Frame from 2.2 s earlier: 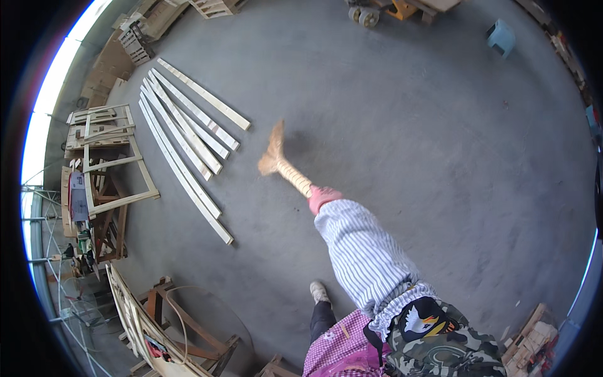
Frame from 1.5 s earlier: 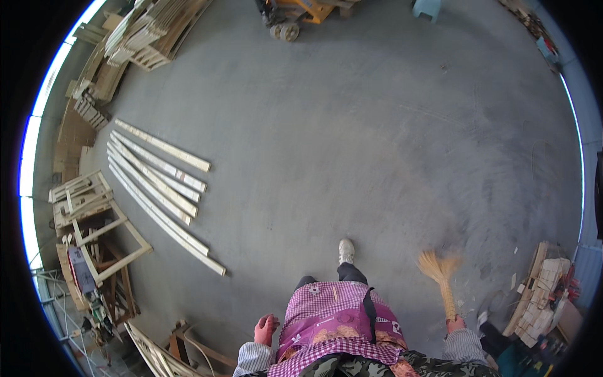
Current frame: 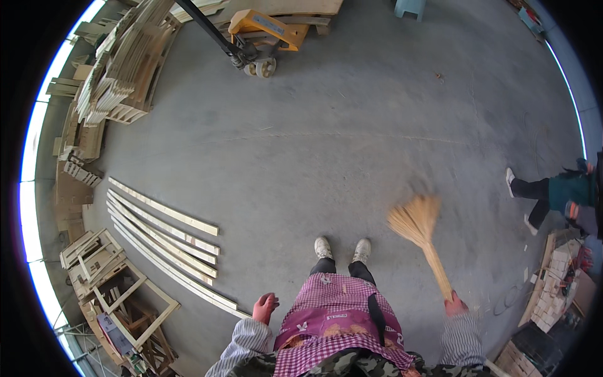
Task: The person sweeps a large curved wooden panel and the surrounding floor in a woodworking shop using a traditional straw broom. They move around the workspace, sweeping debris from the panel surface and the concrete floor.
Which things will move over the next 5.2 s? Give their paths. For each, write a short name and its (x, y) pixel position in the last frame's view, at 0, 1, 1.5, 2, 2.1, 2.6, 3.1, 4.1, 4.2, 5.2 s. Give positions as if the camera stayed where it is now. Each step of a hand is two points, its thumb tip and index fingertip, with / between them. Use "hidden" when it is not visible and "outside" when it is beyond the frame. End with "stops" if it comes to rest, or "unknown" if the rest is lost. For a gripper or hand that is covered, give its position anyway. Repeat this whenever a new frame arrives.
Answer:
straw broom: (429, 248) (249, 137) (379, 129) (484, 252) (491, 252) (394, 79) (419, 70) (429, 41) (421, 32) (504, 112)
left hand: (270, 295)/(273, 294) (250, 273)/(248, 272) (253, 237)/(256, 242) (332, 204)/(326, 209) (331, 202)/(326, 207) (328, 161)/(325, 169) (310, 137)/(307, 145) (354, 85)/(350, 96) (351, 80)/(348, 90) (361, 21)/(356, 30)
right hand: (447, 303)/(455, 292) (281, 152)/(286, 147) (412, 175)/(418, 171) (485, 294)/(488, 295) (487, 293)/(488, 295) (430, 136)/(430, 123) (443, 103)/(444, 101) (462, 85)/(464, 83) (451, 70)/(452, 67) (513, 127)/(517, 134)

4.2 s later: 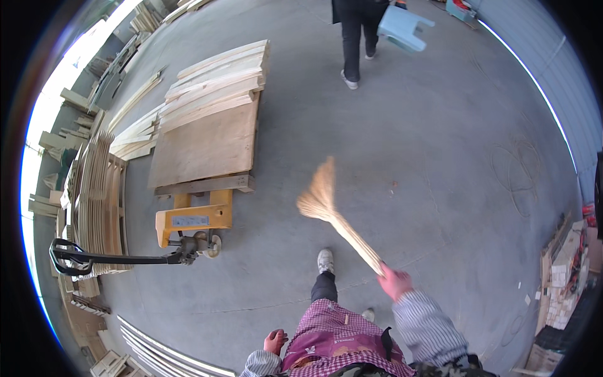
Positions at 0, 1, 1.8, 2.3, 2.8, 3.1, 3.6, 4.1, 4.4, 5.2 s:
straw broom: (340, 223) (458, 265) (275, 116) (356, 127) (409, 148) (319, 89) (295, 67) (422, 134) (481, 221) (463, 121)
left hand: (281, 332)/(283, 333) (265, 260)/(266, 264) (242, 225)/(246, 231) (233, 184)/(236, 193) (252, 153)/(253, 162) (249, 148)/(250, 157) (231, 155)/(233, 153) (290, 102)/(289, 107) (359, 96)/(353, 101) (414, 86)/(409, 91)
right hand: (381, 282)/(385, 268) (464, 299)/(470, 297) (308, 133)/(311, 129) (387, 152)/(393, 147) (417, 176)/(421, 183) (347, 112)/(352, 106) (309, 75)/(313, 79) (429, 171)/(432, 173) (476, 249)/(478, 255) (465, 144)/(464, 147)

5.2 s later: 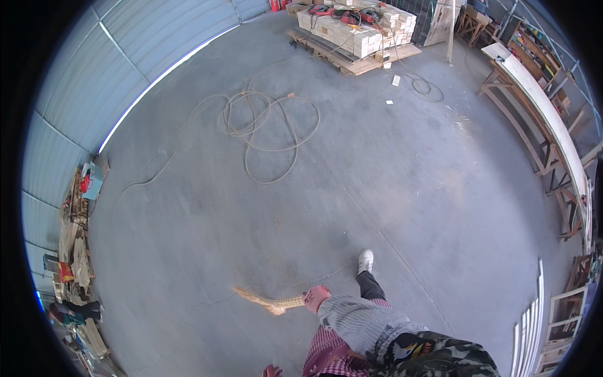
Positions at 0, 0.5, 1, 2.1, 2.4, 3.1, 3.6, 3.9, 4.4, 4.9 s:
straw broom: (283, 303) (385, 195) (461, 167) (436, 163) (460, 111) (474, 157) (477, 100) (462, 109) (477, 94) (517, 194)
left hand: (268, 365)/(272, 362) (297, 322)/(288, 321) (309, 221)/(307, 227) (293, 118)/(298, 112) (333, 90)/(332, 93) (368, 68)/(362, 73) (382, 67)/(377, 72) (391, 71)/(386, 76) (395, 69)/(389, 74) (428, 76)/(421, 79)
right hand: (314, 298)/(317, 297) (423, 205)/(428, 211) (486, 210)/(485, 217) (428, 146)/(426, 146) (450, 105)/(448, 107) (464, 152)/(465, 156) (469, 100)/(468, 106) (460, 107)/(458, 109) (476, 99)/(473, 103) (508, 189)/(508, 193)

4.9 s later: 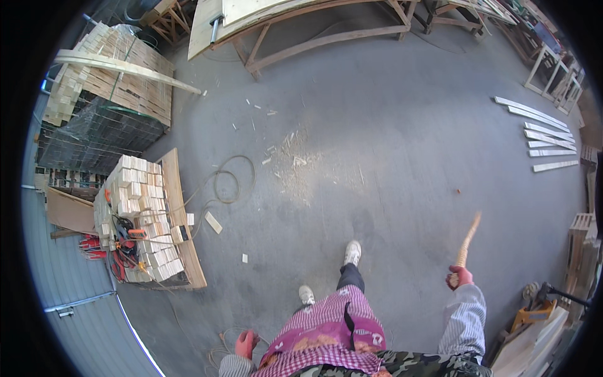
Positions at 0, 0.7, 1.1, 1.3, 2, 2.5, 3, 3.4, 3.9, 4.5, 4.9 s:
straw broom: (464, 248) (358, 197) (393, 160) (425, 174) (282, 128) (327, 49) (281, 77) (242, 66) (215, 82) (160, 59) (166, 43)
left hand: (250, 332)/(252, 331) (266, 338)/(267, 336) (263, 305)/(264, 306) (265, 298)/(267, 299) (243, 265)/(249, 269) (272, 260)/(280, 268) (261, 215)/(269, 226) (236, 207)/(244, 215) (160, 192)/(167, 197) (144, 127)/(148, 130) (147, 102)/(150, 105)
right hand: (450, 268)/(453, 268) (341, 240)/(354, 227) (410, 221)/(411, 214) (417, 219)/(423, 214) (319, 137)/(322, 143) (336, 65)/(341, 63) (318, 77)/(321, 76) (263, 68)/(268, 65) (224, 74)/(234, 71) (167, 55)/(178, 54) (168, 34)/(179, 36)

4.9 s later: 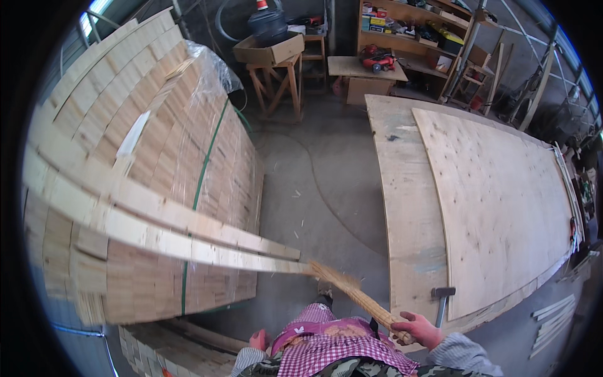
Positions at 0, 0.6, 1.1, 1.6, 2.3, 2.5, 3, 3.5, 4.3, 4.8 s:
straw broom: (356, 294) (349, 144) (341, 95) (360, 73) (394, 72) (405, 68) (451, 69) (483, 93) (488, 107) (465, 118)
left hand: (265, 329)/(267, 330) (272, 216)/(277, 220) (262, 185)/(260, 184) (285, 96)/(284, 101) (343, 63)/(342, 66) (354, 62)/(354, 66) (383, 66)/(383, 69) (422, 75)/(421, 79) (435, 72)/(432, 74) (444, 76)/(441, 79)
right hand: (395, 325)/(398, 317) (376, 172)/(369, 178) (346, 106)/(342, 110) (348, 76)/(348, 78) (374, 69)/(377, 71) (390, 65)/(390, 69) (438, 68)/(438, 73) (461, 87)/(464, 94) (483, 108)/(480, 110) (456, 107)/(452, 108)

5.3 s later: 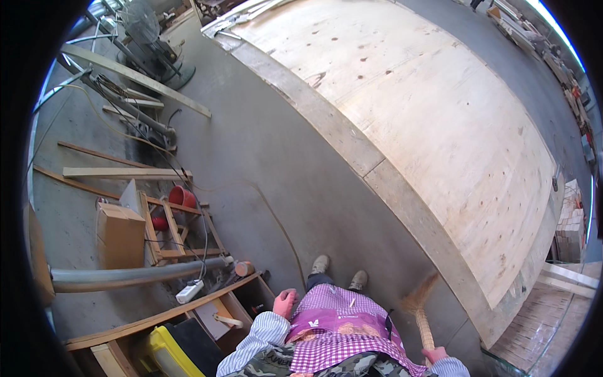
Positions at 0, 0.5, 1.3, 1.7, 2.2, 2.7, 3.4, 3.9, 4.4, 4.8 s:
straw broom: (421, 320) (278, 195) (401, 340) outside (445, 291) (460, 375) (442, 367) (460, 337) outside (499, 341)
left hand: (292, 290)/(294, 291) (278, 257)/(282, 258) (408, 313)/(403, 318) (445, 376)/outside (444, 261)/(437, 271) (473, 369)/(464, 371) (476, 308)/(494, 293) (474, 290)/(494, 264) (472, 282)/(494, 258) (477, 287)/(487, 257)
right hand: (425, 354)/(432, 353) (345, 307)/(347, 294) outside outside outside outside outside (453, 341)/(448, 340) outside (485, 357)/(481, 355)

